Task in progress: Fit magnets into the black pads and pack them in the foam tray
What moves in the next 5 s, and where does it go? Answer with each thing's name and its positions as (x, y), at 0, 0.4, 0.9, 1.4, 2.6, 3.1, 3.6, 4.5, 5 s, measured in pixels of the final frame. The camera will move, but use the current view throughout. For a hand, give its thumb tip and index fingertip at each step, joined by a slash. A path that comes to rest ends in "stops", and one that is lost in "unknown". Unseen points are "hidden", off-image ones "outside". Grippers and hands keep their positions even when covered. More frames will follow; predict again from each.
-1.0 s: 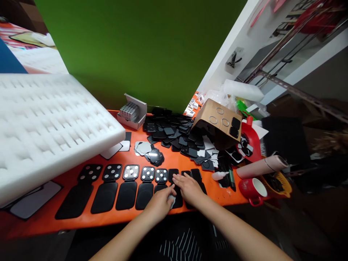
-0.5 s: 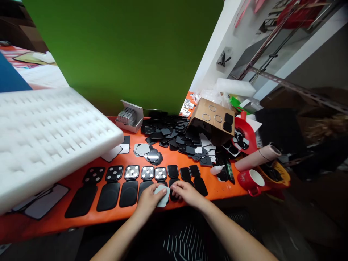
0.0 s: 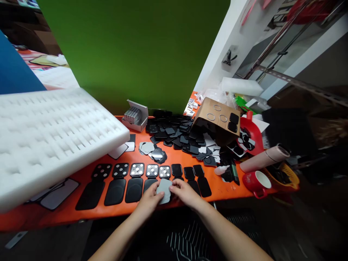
black square pad: (164, 191) (164, 191) (164, 190) (166, 185) (165, 172) stops
black square pad: hidden hidden hidden hidden hidden hidden hidden (157, 194) (157, 179)
left hand: (167, 190)/(167, 182) (154, 182)/(163, 179) (164, 195)/(164, 177) (164, 189)/(165, 185) (163, 194)/(168, 183) (163, 194)/(167, 181) (163, 194)/(167, 181) (159, 196)/(158, 191) (149, 198)/(152, 190)
right hand: (170, 188)/(170, 189) (171, 193)/(163, 191) (167, 189)/(166, 186) (170, 182)/(174, 184) (168, 171)/(171, 174) (167, 170)/(171, 174) (165, 170)/(169, 169) (159, 195)/(161, 197) (160, 181)/(164, 183)

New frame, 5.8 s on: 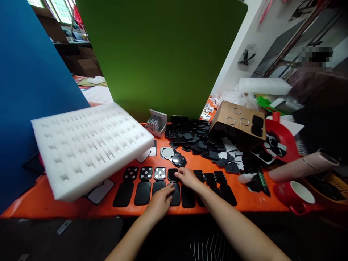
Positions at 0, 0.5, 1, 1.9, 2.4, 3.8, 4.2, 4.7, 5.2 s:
black square pad: hidden hidden hidden hidden (163, 195) (160, 173) stops
left hand: (171, 198)/(177, 187) (171, 197)/(177, 187) (170, 197)/(177, 187) (170, 197)/(177, 187) (164, 189)/(168, 183) (158, 194)/(164, 187) stops
right hand: (176, 173)/(179, 177) (176, 174)/(179, 177) (174, 173)/(178, 176) (177, 186)/(171, 179) (177, 184)/(173, 186) (163, 172)/(166, 176) (162, 172)/(166, 177) (162, 172)/(165, 176) (161, 172)/(165, 173)

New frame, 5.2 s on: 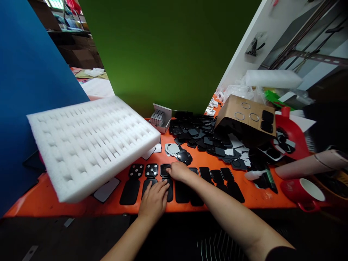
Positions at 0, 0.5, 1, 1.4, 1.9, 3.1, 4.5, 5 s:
black hinged holder: (150, 181) (150, 181) (150, 181) (150, 181) (150, 181) (181, 196) (191, 203) (190, 202)
black square pad: hidden hidden hidden hidden (185, 156) (194, 176) (188, 185) (187, 184)
left hand: (166, 192)/(171, 185) (166, 192)/(172, 185) (166, 194)/(171, 186) (166, 194)/(171, 184) (154, 192)/(154, 182) (188, 195)/(186, 185) (196, 197)/(191, 182) (195, 188)/(190, 181)
right hand: (167, 169)/(171, 169) (166, 169)/(172, 167) (165, 180)/(162, 173) (183, 166)/(180, 164) (186, 159)/(187, 153) (203, 177)/(201, 180) (198, 182)/(201, 187) (194, 186)/(194, 184)

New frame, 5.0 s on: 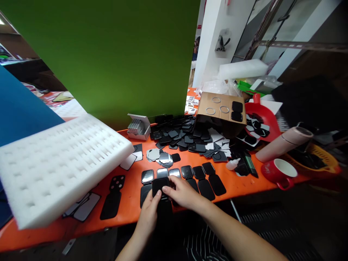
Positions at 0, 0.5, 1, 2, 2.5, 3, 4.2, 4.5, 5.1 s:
black hinged holder: (113, 198) (113, 198) (113, 198) (113, 198) (113, 198) (113, 197) (145, 207) (147, 208) (150, 204)
black hinged holder: (163, 205) (153, 206) (143, 215) (139, 215) (129, 199) stops
black square pad: (161, 188) (150, 189) (142, 194) (139, 200) (129, 185) stops
black square pad: (176, 157) (176, 157) (176, 157) (176, 157) (173, 157) (175, 157) (186, 155) (188, 157) (190, 151)
left hand: (162, 190)/(164, 184) (152, 191)/(155, 188) (136, 193)/(148, 193) (140, 202)/(141, 197) (130, 189)/(126, 181) (118, 196)/(111, 188) (149, 198)/(151, 194) (151, 198)/(154, 194) (153, 195)/(155, 187)
right hand: (164, 188)/(166, 186) (154, 186)/(158, 194) (153, 181)/(151, 194) (143, 196)/(145, 201) (175, 161)/(173, 155) (177, 161)/(176, 155) (189, 154)/(188, 154) (192, 154)/(191, 157) (194, 151)/(194, 155)

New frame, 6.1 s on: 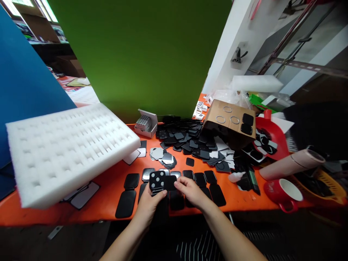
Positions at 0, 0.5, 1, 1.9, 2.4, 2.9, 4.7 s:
white foam tray: (72, 149) (72, 149) (72, 149) (72, 149) (72, 149) (72, 149) outside
black hinged holder: (159, 197) (162, 202) (162, 202) (163, 200) (164, 201) (164, 205) outside
black square pad: (170, 183) (164, 184) (163, 184) (162, 183) (163, 184) (164, 186) (239, 244)
left hand: (166, 190)/(162, 181) (167, 196)/(166, 185) (167, 197)/(166, 186) (163, 187)/(164, 181) (165, 187)/(166, 181) (157, 188)/(162, 183) (246, 252)/(233, 229)
right hand: (176, 183)/(179, 189) (170, 184)/(173, 192) (169, 184)/(172, 192) (168, 184)/(171, 191) (167, 182)/(171, 186) (169, 178)/(172, 186) unknown

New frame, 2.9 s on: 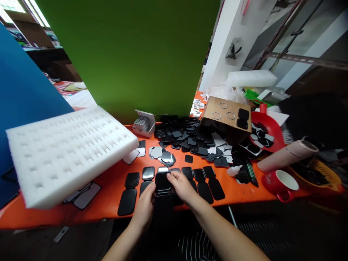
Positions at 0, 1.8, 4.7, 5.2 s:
white foam tray: (72, 151) outside (257, 225) (257, 225)
black hinged holder: (163, 199) (232, 246) (298, 226) hidden
black square pad: (163, 182) (235, 232) hidden hidden
left hand: (157, 184)/(161, 179) (241, 237)/(230, 218) unknown
right hand: (168, 174)/(171, 182) outside (296, 227)/(291, 235) unknown

